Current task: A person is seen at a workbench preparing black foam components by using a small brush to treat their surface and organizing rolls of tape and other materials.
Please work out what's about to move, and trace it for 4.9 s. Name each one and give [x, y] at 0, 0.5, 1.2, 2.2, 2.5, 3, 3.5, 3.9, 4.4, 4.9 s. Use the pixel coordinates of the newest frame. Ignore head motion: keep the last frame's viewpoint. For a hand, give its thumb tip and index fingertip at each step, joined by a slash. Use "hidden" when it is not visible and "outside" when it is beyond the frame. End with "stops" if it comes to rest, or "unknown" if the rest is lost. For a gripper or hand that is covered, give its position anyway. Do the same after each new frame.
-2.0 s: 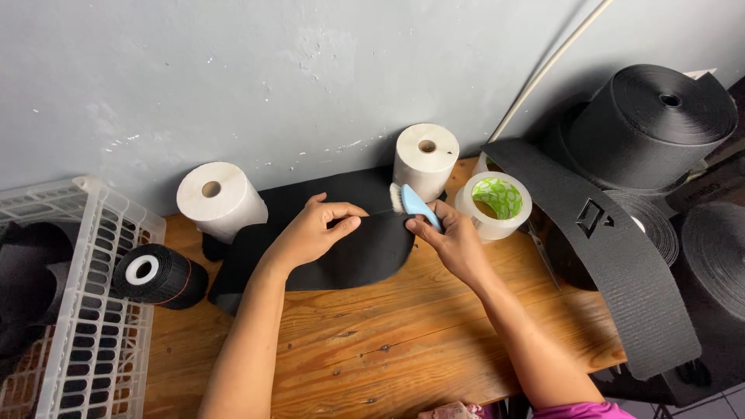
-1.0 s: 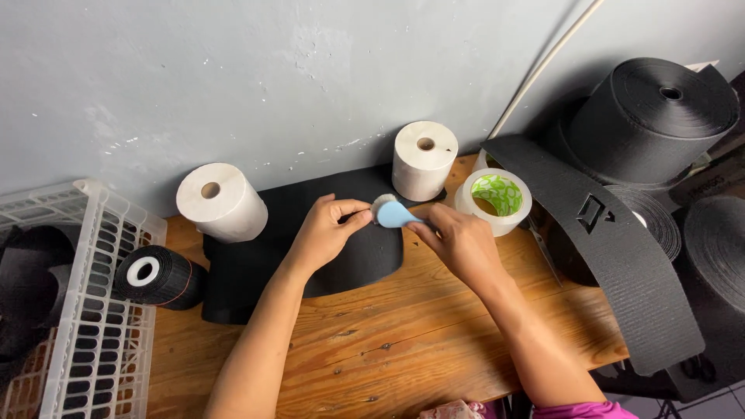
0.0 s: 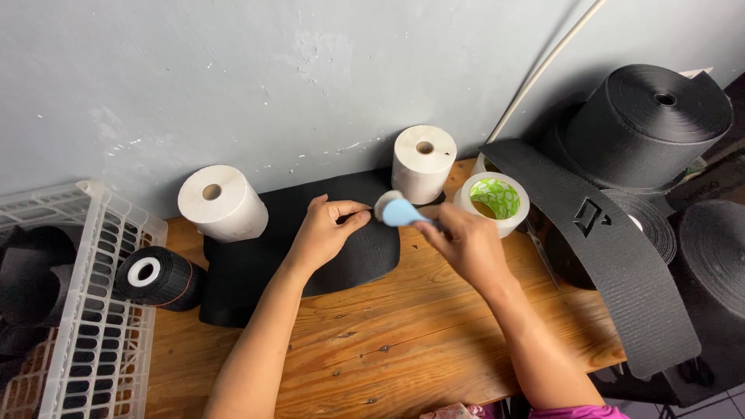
black fabric strip: [324, 270] [275, 243] [302, 219] [286, 202] [282, 202] [283, 202] [281, 200] [279, 198] [276, 201] [210, 60]
small light blue brush: [405, 213] [392, 291] [392, 298] stops
left hand: [367, 212]/[373, 210] [355, 190]/[360, 186] [389, 175]/[394, 169] [372, 180]/[368, 168] [372, 180]/[365, 166] [369, 183]/[363, 166] [367, 182]/[360, 167] [365, 183]/[357, 163] [358, 177]/[355, 165] [235, 124]/[241, 93]
right hand: [421, 218]/[430, 214] [400, 288]/[403, 282] [417, 201]/[421, 180] [463, 149]/[460, 145] [450, 153]/[451, 151] [446, 197]/[456, 195] [518, 350]/[514, 352] [434, 196]/[448, 156] [402, 168]/[431, 132] [403, 173]/[427, 134]

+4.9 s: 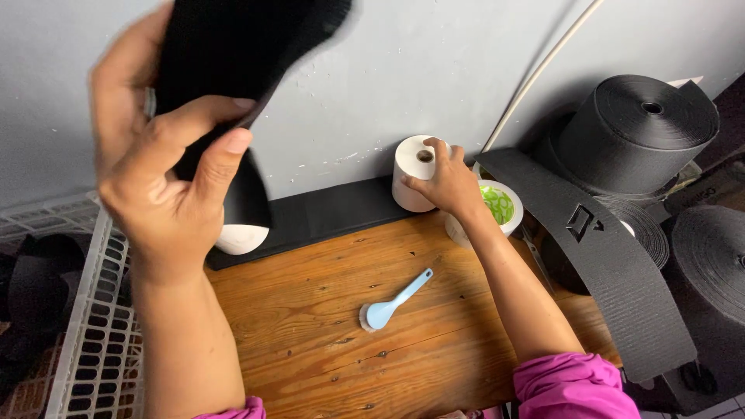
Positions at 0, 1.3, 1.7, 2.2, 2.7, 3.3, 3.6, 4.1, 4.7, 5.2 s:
black fabric strip: [221, 76] [298, 213] [309, 213] [310, 213] [311, 205] [311, 208] [310, 209] [309, 200] [289, 202] [315, 212]
white label roll: [418, 173] [444, 150] [460, 135] [453, 141] [452, 142] [423, 162] [420, 167] [417, 170] stops
white label roll: [239, 233] [239, 233] [239, 233] [239, 233] [239, 233] [239, 233] [239, 233] [239, 233] [239, 233] [217, 214]
left hand: [243, 133]/[249, 105] [378, 213]/[384, 196] [387, 214]/[396, 198] [394, 212]/[400, 198] [399, 214]/[403, 196] [399, 214]/[396, 202] [397, 216]/[395, 200] [387, 220]/[382, 186] [221, 243]/[190, 189] [251, 219]/[176, 188]
right hand: [403, 181]/[426, 144] [438, 149]/[472, 127] [453, 139]/[492, 119] [443, 146]/[481, 120] [441, 148]/[480, 120] [409, 170]/[441, 144] [409, 173]/[438, 151] [393, 183]/[427, 151] [294, 229]/[276, 182] [270, 216]/[268, 191]

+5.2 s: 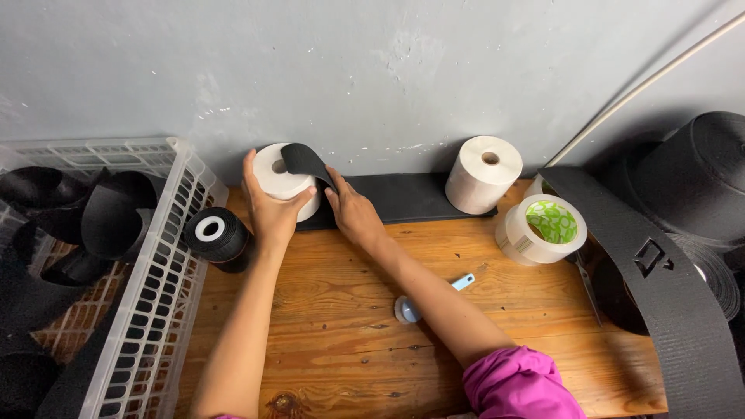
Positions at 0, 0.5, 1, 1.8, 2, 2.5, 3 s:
white label roll: [284, 180] [258, 164] [244, 158] [270, 179] [274, 181] stops
left hand: [313, 191]/[250, 148] [291, 176]/[207, 146] [282, 173]/[173, 138] [296, 184]/[228, 153] [301, 189]/[238, 155] [310, 201]/[242, 168] [384, 233]/[374, 196]
right hand: [328, 192]/[328, 167] [319, 196]/[321, 172] [308, 214]/[309, 186] [303, 229]/[315, 199] [304, 230]/[316, 202] [311, 228]/[316, 196] [437, 217]/[442, 184]

